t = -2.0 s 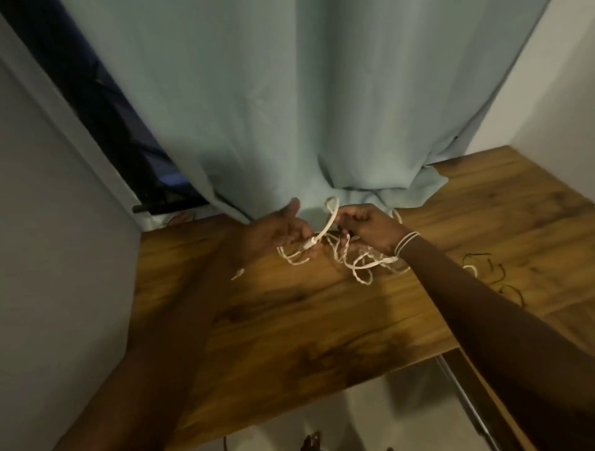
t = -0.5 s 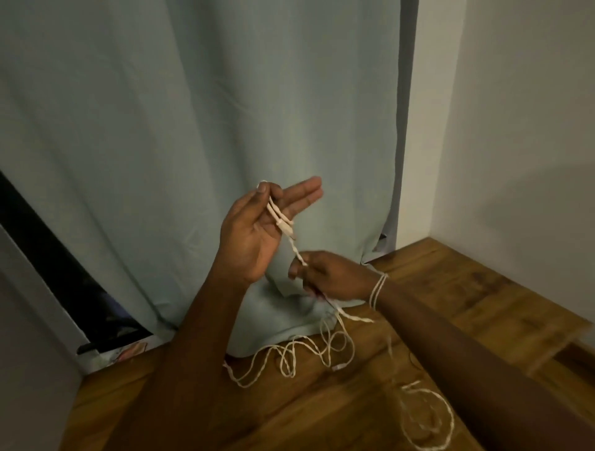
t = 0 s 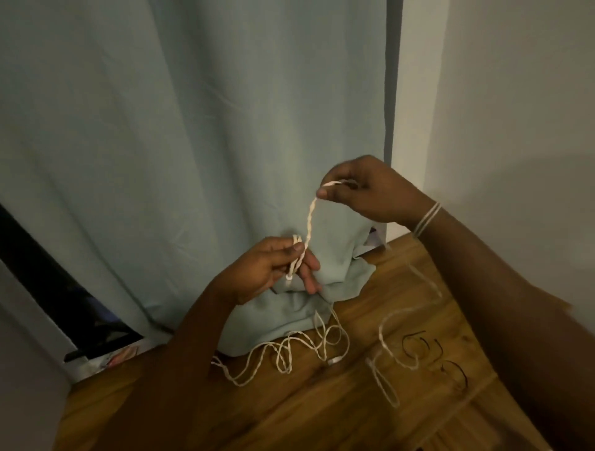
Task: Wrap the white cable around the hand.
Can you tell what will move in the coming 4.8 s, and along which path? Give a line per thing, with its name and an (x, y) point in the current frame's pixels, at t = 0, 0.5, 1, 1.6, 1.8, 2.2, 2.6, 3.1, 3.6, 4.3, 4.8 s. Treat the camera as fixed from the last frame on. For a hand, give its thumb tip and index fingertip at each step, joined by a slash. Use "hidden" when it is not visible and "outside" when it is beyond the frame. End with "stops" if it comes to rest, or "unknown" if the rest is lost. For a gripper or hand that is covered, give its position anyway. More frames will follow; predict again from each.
white twisted cable: (311, 214) (309, 219) (321, 193) (308, 225) (309, 211) (285, 197) (311, 214) (286, 196) (324, 214) (334, 215) (394, 246)
left hand: (302, 244)/(318, 267) (313, 214)/(319, 221) (305, 178)/(318, 188) (304, 218)/(310, 238) (306, 200)/(319, 225) (274, 158)/(296, 170) (307, 201)/(319, 227) (274, 162)/(290, 168) (318, 195)/(337, 219) (326, 195)/(340, 225) (387, 219)/(402, 241)
right hand: (319, 190)/(319, 194) (322, 270)/(320, 266) (322, 218)/(319, 216) (325, 221)/(332, 218) (327, 195)/(327, 188) (302, 277)/(307, 278) (332, 182)/(334, 176) (287, 279)/(302, 299) (348, 180)/(340, 186) (355, 185)/(348, 224) (412, 214)/(401, 246)

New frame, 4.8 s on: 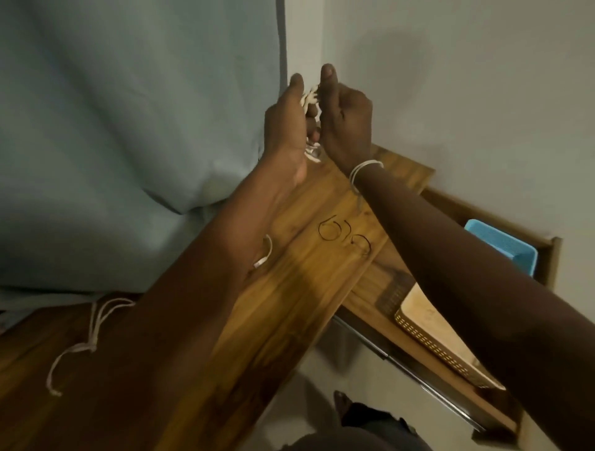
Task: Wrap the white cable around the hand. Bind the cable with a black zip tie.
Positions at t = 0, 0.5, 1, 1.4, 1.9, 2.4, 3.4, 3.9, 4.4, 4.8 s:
white twisted cable: (311, 121) (276, 165) (259, 156) (238, 136) (235, 120) (219, 110) (220, 138) (225, 129) (238, 116) (250, 113)
black zip tie: (325, 228) (325, 228) (282, 186) (270, 156) (245, 142) (227, 131) (226, 91) (233, 89) (247, 81) (257, 79)
left hand: (300, 84)/(320, 111) (256, 144)/(261, 159) (242, 141)/(250, 153) (215, 121)/(226, 129) (213, 115)/(222, 119) (191, 93)/(201, 99) (195, 90)/(206, 91) (215, 80)/(219, 76) (236, 60)/(236, 62) (247, 54)/(247, 61)
right hand: (328, 75)/(319, 120) (309, 205)/(320, 206) (288, 182)/(286, 180) (259, 147)/(262, 154) (233, 124)/(237, 128) (225, 117)/(220, 115) (228, 47)/(232, 67) (246, 45)/(240, 45) (249, 49)/(247, 58) (256, 42)/(255, 56)

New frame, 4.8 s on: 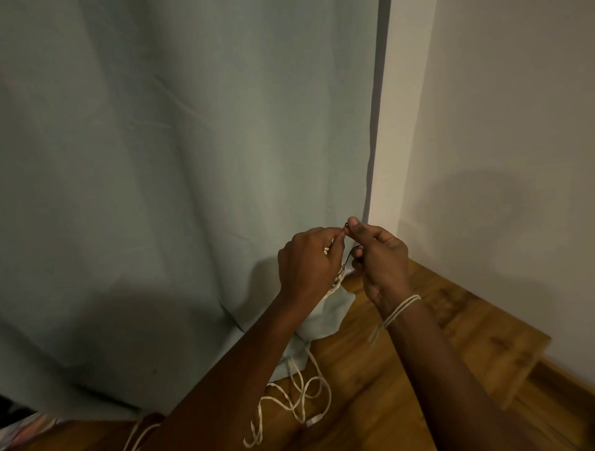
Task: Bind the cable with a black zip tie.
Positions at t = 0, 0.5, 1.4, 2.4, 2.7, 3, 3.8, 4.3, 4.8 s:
white twisted cable: (335, 279) (344, 279) (346, 280) (343, 269) (337, 276) (331, 281) (325, 292) (303, 273) (297, 280)
black zip tie: (348, 256) (355, 257) (357, 255) (358, 254) (356, 257) (349, 267) (366, 243) (333, 261) (321, 262)
left hand: (341, 231)/(340, 233) (350, 230)/(349, 232) (353, 232)/(350, 236) (353, 234)/(348, 226) (355, 243)/(355, 236) (352, 239)/(351, 239) (335, 265)/(341, 271) (318, 269)/(316, 266) (307, 270)/(303, 271)
right hand: (351, 222)/(347, 228) (359, 226)/(357, 228) (359, 228)/(356, 231) (359, 237)/(354, 228) (364, 247)/(358, 242) (363, 244)/(357, 244) (419, 198)/(411, 200) (349, 257)/(354, 251) (338, 239)/(360, 259)

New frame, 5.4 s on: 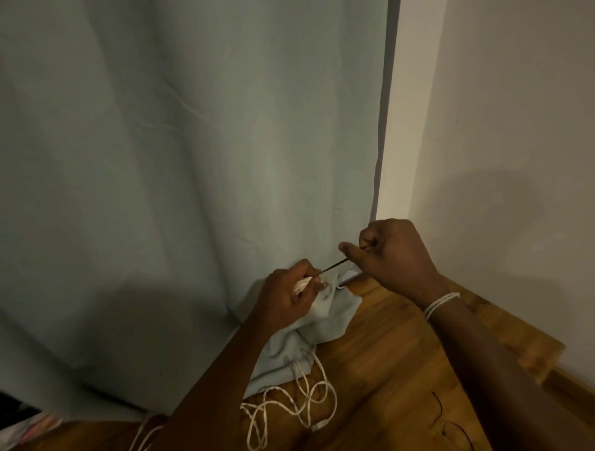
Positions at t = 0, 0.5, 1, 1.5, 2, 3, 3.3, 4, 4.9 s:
white twisted cable: (305, 285) (310, 276) (309, 283) (325, 305) (330, 310) (308, 287) (321, 284) (316, 278) (317, 276)
black zip tie: (331, 267) (316, 270) (308, 292) (318, 293) (325, 289) (312, 268) (311, 266) (316, 265) (320, 252)
left hand: (321, 278)/(314, 280) (294, 260)/(300, 253) (310, 269)/(304, 258) (335, 290)/(335, 271) (338, 283)/(337, 266) (314, 267)/(318, 259) (310, 267)/(315, 252) (325, 261)/(316, 252) (324, 253)/(324, 242)
right hand: (338, 244)/(365, 265) (332, 270)/(353, 301) (352, 316)/(333, 308) (333, 278)/(316, 280) (330, 270)/(316, 273) (310, 294)/(311, 289) (342, 233)/(339, 245) (311, 265)/(311, 258) (318, 265)/(328, 273)

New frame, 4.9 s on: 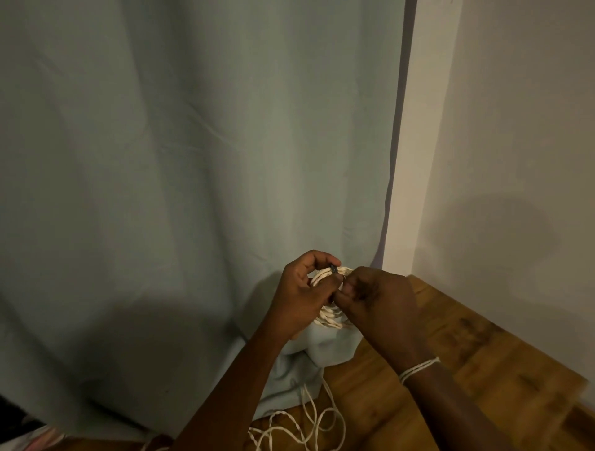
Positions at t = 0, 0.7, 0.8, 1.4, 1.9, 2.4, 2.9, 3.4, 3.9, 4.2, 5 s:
white twisted cable: (331, 298) (343, 315) (346, 318) (339, 310) (333, 305) (334, 308) (336, 303) (337, 298) (337, 290) stops
black zip tie: (335, 274) (340, 288) (343, 289) (336, 281) (331, 276) (336, 278) (339, 273) (338, 271) (337, 266) (337, 262) (339, 267)
left hand: (338, 275)/(339, 264) (351, 302)/(353, 277) (352, 302)/(355, 279) (340, 291)/(341, 275) (338, 286)/(336, 270) (343, 290)/(341, 270) (352, 281)/(341, 264) (347, 279)/(338, 262) (347, 273)/(335, 259) (349, 270)/(338, 254) (351, 275)/(342, 260)
right hand: (332, 287)/(342, 296) (359, 286)/(335, 287) (358, 287)/(336, 289) (356, 274)/(346, 263) (348, 270)/(338, 262) (349, 282)/(354, 278) (343, 281)/(357, 279) (348, 273)/(346, 270) (344, 269)/(337, 261) (352, 260)/(344, 254) (351, 264)/(345, 245)

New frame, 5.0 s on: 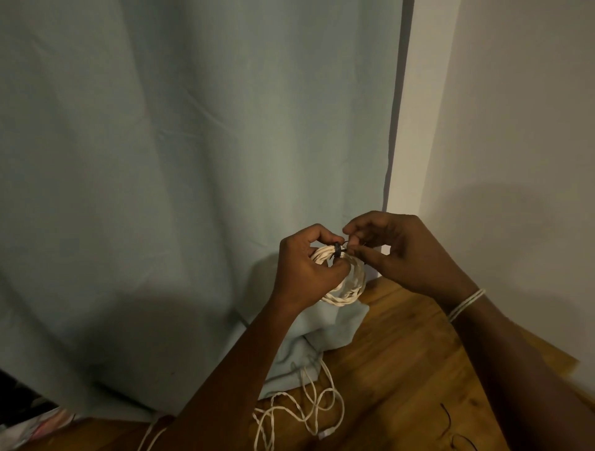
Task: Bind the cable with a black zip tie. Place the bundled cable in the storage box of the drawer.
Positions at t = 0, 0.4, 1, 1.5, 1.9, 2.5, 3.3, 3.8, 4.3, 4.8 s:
white twisted cable: (339, 275) (351, 280) (383, 263) (449, 257) (522, 273) outside outside outside outside outside
black zip tie: (338, 250) (349, 251) (377, 233) (438, 228) (500, 249) (577, 265) outside hidden hidden hidden
left hand: (350, 259)/(340, 243) (360, 261)/(343, 232) (376, 235)/(370, 233) (421, 244)/(420, 241) (466, 252)/(466, 257) (548, 279)/(564, 282) outside outside outside outside
right hand: (350, 247)/(343, 229) (356, 255)/(350, 237) (385, 236)/(377, 217) (451, 232)/(445, 222) (517, 253)/(512, 246) outside/(591, 261) outside outside outside outside

